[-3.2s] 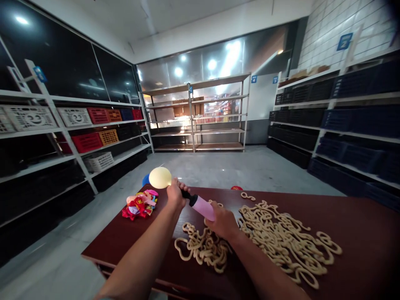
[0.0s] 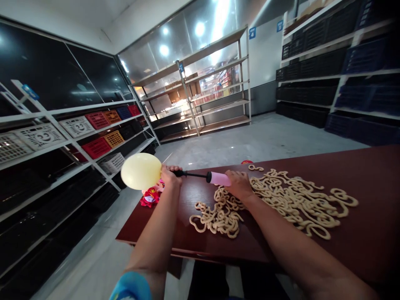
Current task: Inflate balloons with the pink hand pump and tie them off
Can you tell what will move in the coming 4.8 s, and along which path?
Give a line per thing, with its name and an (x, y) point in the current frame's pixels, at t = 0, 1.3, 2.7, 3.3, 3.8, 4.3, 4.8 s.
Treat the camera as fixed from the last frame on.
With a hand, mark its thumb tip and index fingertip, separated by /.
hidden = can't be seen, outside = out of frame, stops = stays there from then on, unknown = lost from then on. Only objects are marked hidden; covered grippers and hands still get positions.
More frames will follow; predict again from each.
pink hand pump: (216, 178) (214, 184) (213, 183) (231, 189) (265, 195) stops
pale yellow balloon: (141, 172) hidden hidden (157, 192) (183, 169) (204, 162) (171, 179)
right hand: (227, 183)/(226, 176) (225, 188)/(225, 181) (224, 190)/(223, 181) (228, 192)/(219, 184) (204, 198)/(203, 191) (197, 184)/(193, 188) (195, 214)/(195, 213)

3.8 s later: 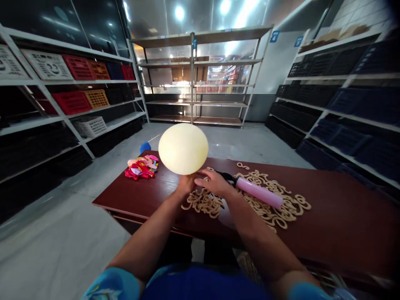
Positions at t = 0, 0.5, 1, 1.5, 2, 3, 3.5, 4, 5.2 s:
pale yellow balloon: (183, 149) (210, 147) (169, 155) (175, 157) (170, 158) (168, 163) (196, 159) (186, 155) (175, 157)
beige elastic band: (187, 203) (187, 203) (182, 200) (181, 191) (179, 180) (174, 177) (177, 175) (181, 179) (184, 180)
left hand: (194, 170)/(191, 176) (193, 173)/(192, 181) (168, 167)/(167, 171) (179, 175)/(180, 177) (178, 173)/(177, 174) (178, 175)/(173, 181) (182, 172)/(178, 177) (181, 177)/(181, 185) (186, 178)/(188, 185)
right hand: (199, 180)/(197, 174) (196, 166)/(190, 169) (183, 193)/(183, 193) (181, 182)/(180, 183) (186, 183)/(185, 187) (187, 170)/(186, 173) unknown

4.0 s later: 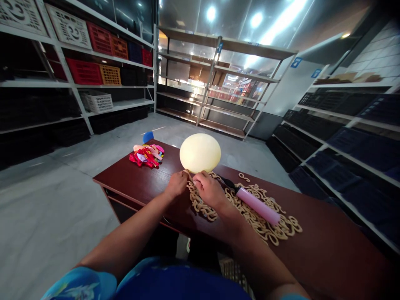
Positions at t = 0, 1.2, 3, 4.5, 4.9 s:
pink hand pump: (249, 200) (249, 200) (249, 200) (220, 197) (206, 196)
pale yellow balloon: (200, 153) (189, 152) (192, 138) hidden hidden
red balloon with gold print: hidden hidden hidden (173, 173) (163, 172)
beige elastic band: (189, 175) (193, 177) (192, 157) hidden hidden
left hand: (189, 173)/(188, 181) (195, 175)/(195, 182) (160, 161)/(160, 161) (177, 167)/(177, 163) (172, 166)/(172, 164)
right hand: (196, 181)/(193, 182) (198, 176)/(197, 177) (209, 158)/(212, 155) (225, 207)/(228, 193) (212, 206)/(215, 192)

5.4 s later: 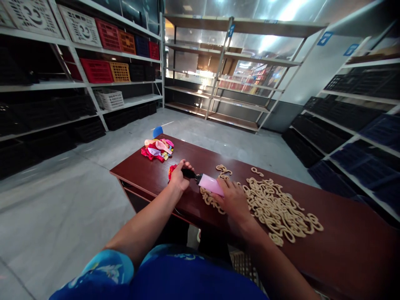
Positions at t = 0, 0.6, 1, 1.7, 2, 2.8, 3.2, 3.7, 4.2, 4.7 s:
pink hand pump: (208, 183) (220, 171) (230, 170) (231, 171) (232, 170) (234, 169) (229, 172) (228, 173) (231, 171) (235, 169)
red balloon with gold print: (172, 172) (177, 155) (177, 133) (175, 134) (176, 131) (158, 125) (181, 142) (177, 148) (159, 138) (153, 123)
left hand: (185, 161)/(184, 161) (185, 139)/(190, 150) (193, 134)/(195, 142) (194, 136)/(196, 144) (197, 135)/(197, 143) (185, 129)/(185, 138) (203, 146)/(203, 156) (201, 148)/(202, 158) (187, 138)/(189, 147) (183, 130)/(184, 139)
right hand: (213, 193)/(218, 180) (222, 180)/(227, 170) (230, 178)/(235, 172) (230, 178)/(234, 172) (231, 178)/(236, 171) (235, 177)/(238, 171) (230, 181)/(233, 174) (229, 181)/(232, 174) (231, 180)/(234, 174) (234, 178)/(238, 172)

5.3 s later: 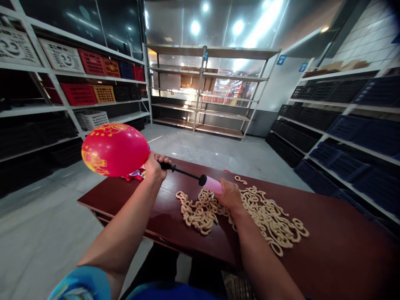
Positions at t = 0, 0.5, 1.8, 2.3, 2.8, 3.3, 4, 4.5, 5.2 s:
pink hand pump: (210, 183) (206, 186) (208, 185) (202, 190) (242, 207) (231, 217) stops
red balloon with gold print: (116, 150) (131, 154) (108, 153) (142, 167) (144, 161) (189, 161) (158, 165) (173, 163) (177, 166)
beige elastic band: hidden hidden hidden hidden hidden hidden hidden (192, 186) (185, 193)
left hand: (156, 150)/(156, 160) (167, 157)/(167, 168) (156, 152)/(157, 162) (176, 169)/(178, 178) (175, 175)/(176, 183) (195, 196)/(191, 202) (159, 174)/(159, 179) (172, 181)/(174, 186) (182, 186)/(181, 190)
right hand: (217, 192)/(219, 184) (212, 194)/(215, 186) (216, 193)/(217, 186) (204, 198)/(207, 182) (225, 200)/(228, 195) (185, 191)/(181, 189) (191, 195)/(193, 196) (194, 181)/(192, 179) (190, 191)/(186, 192)

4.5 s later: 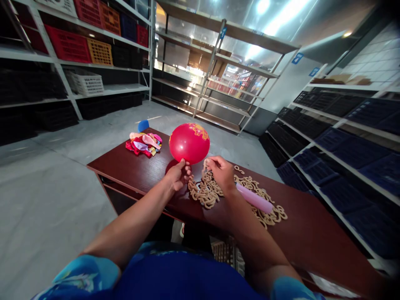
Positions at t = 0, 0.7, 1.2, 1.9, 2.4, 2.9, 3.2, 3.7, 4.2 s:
red balloon with gold print: (189, 143) (194, 146) (186, 144) (192, 147) (200, 143) (204, 157) (197, 151) (193, 151) (189, 139)
beige elastic band: (206, 167) (197, 172) (197, 167) (183, 163) (187, 166) (188, 168) (191, 169) (194, 167) (190, 168)
left hand: (185, 159)/(188, 164) (195, 165)/(195, 169) (189, 166)/(186, 171) (187, 161)/(183, 166) (191, 165)/(189, 169) (189, 165)/(188, 175) (192, 168)/(193, 175) (194, 167)/(198, 173) (192, 165)/(193, 171)
right hand: (209, 162)/(206, 161) (204, 171)/(198, 171) (210, 165)/(208, 166) (202, 167)/(196, 172) (195, 170)/(192, 172) (194, 176)/(191, 177) (193, 170)/(193, 169) (197, 166)/(198, 168) (195, 172)/(193, 171)

